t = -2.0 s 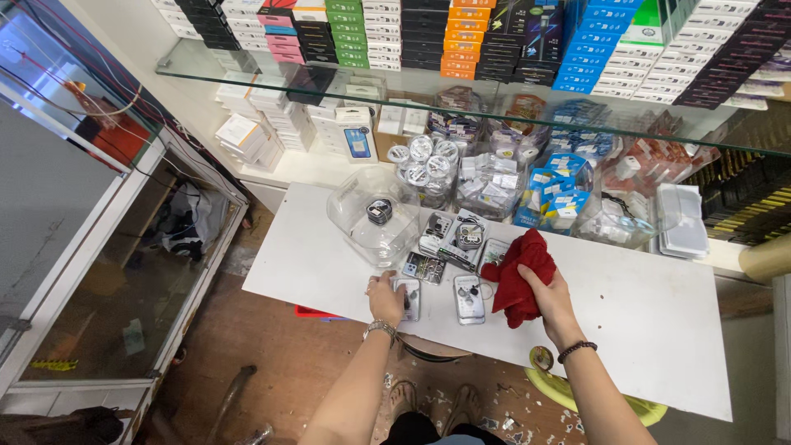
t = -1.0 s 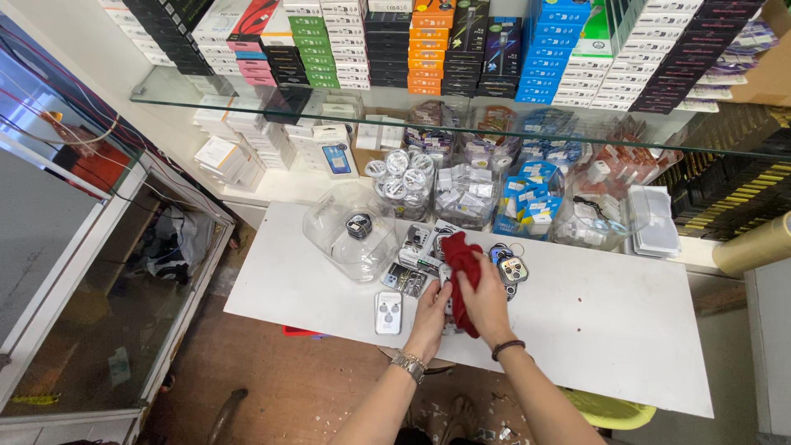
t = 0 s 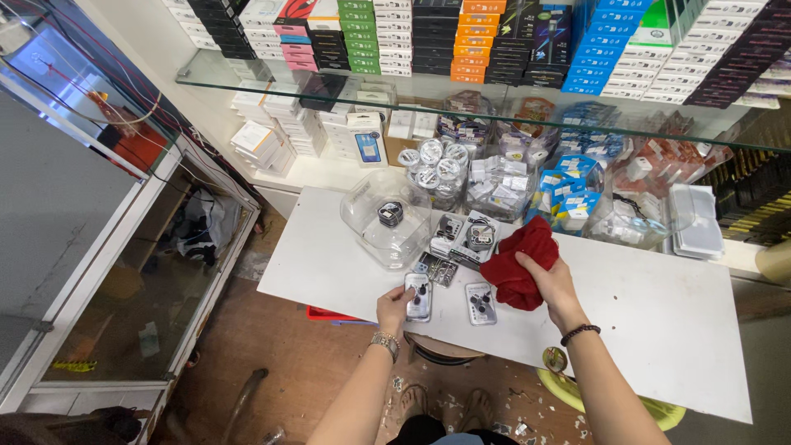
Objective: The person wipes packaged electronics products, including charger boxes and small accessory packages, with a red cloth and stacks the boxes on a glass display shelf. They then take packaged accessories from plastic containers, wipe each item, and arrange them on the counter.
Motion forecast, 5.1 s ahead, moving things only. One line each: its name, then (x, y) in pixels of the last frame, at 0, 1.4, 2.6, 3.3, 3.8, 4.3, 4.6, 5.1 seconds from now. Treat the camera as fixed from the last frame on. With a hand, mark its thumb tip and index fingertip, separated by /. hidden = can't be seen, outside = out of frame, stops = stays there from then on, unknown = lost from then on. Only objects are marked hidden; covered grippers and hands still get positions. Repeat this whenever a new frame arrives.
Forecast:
red cloth: (519, 263) (487, 260) (517, 320) (517, 320) (509, 304) (590, 301) stops
stack of rectangular lens protector cases: (481, 303) hidden (414, 301) (427, 300) (461, 287) (482, 286) (455, 284) (450, 295)
left hand: (416, 285)/(413, 283) (471, 276)/(469, 255) (407, 289)/(391, 283) (426, 314)/(420, 285) (448, 279)/(459, 276) (479, 285)/(481, 271) (453, 285)/(452, 274) (440, 298)/(447, 284)
right hand: (521, 256)/(522, 251) (493, 246)/(490, 243) (426, 299)/(438, 294) (433, 313)/(445, 284) (513, 323)/(517, 294) (521, 291)/(524, 281) (483, 297)/(486, 288) (459, 290)/(452, 286)

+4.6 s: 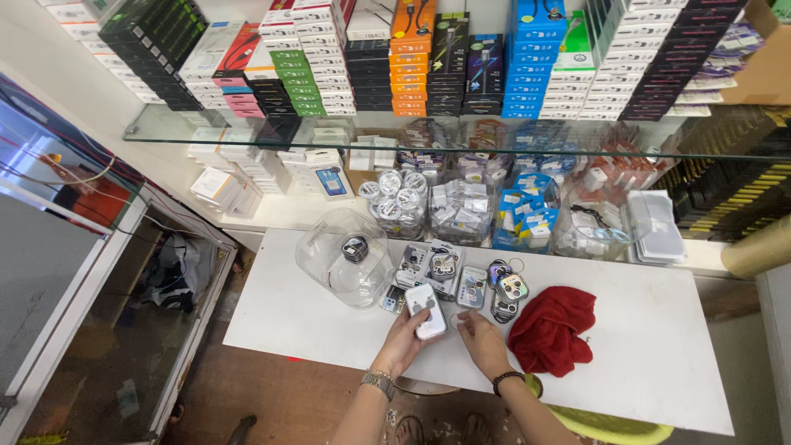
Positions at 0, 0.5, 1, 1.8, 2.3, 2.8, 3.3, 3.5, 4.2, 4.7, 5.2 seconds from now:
red cloth: (551, 329) (551, 329) (551, 329) (551, 329) (551, 329) (551, 329) (551, 329) (551, 329) (551, 329) (543, 320) (520, 305)
stack of rectangular lens protector cases: (425, 311) (419, 325) (401, 294) (356, 235) (383, 273) (377, 268) (368, 263) stops
bundle of small square lens cases: (442, 263) (442, 263) hidden hidden hidden (453, 265) (419, 270) (423, 281) (403, 295) (432, 329) (432, 329)
rubber band: hidden hidden hidden hidden hidden hidden hidden (431, 279) (441, 333) (463, 349) (463, 349)
left hand: (425, 313)/(424, 300) (410, 328)/(418, 312) (398, 296)/(399, 274) (358, 233)/(356, 221) (399, 267)/(384, 263) (401, 237)/(395, 244) (418, 262)/(431, 263) (422, 265)/(438, 272) (399, 274)/(405, 280) (445, 320)/(426, 307) (421, 316)/(411, 310)
right hand: (456, 322)/(459, 312) (431, 317)/(423, 313) (434, 249)/(421, 257) (383, 226)/(386, 210) (441, 240)/(437, 235) (450, 273)/(466, 245) (431, 278)/(434, 250) (441, 275)/(443, 267) (449, 318)/(454, 314) (514, 314)/(530, 292) (521, 306)/(542, 290)

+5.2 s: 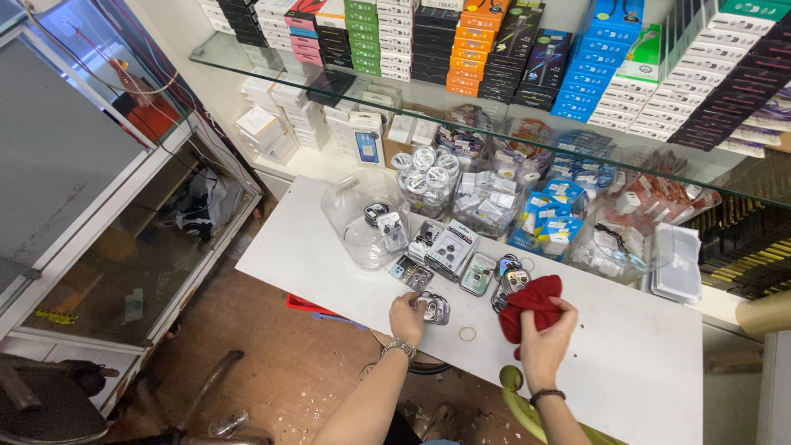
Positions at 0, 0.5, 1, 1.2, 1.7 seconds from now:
red cloth: (529, 307) (460, 264) (470, 284) (483, 309) (496, 341)
small square lens case: (428, 304) (442, 281) (423, 271) (437, 298) (436, 308)
left hand: (426, 297)/(418, 289) (427, 279)/(436, 277) (423, 265)/(427, 261) (440, 291)/(434, 283) (439, 300)/(429, 291)
right hand: (528, 310)/(552, 300) (468, 256)/(479, 244) (478, 265)/(483, 259) (483, 313)/(496, 297) (509, 329)/(509, 310)

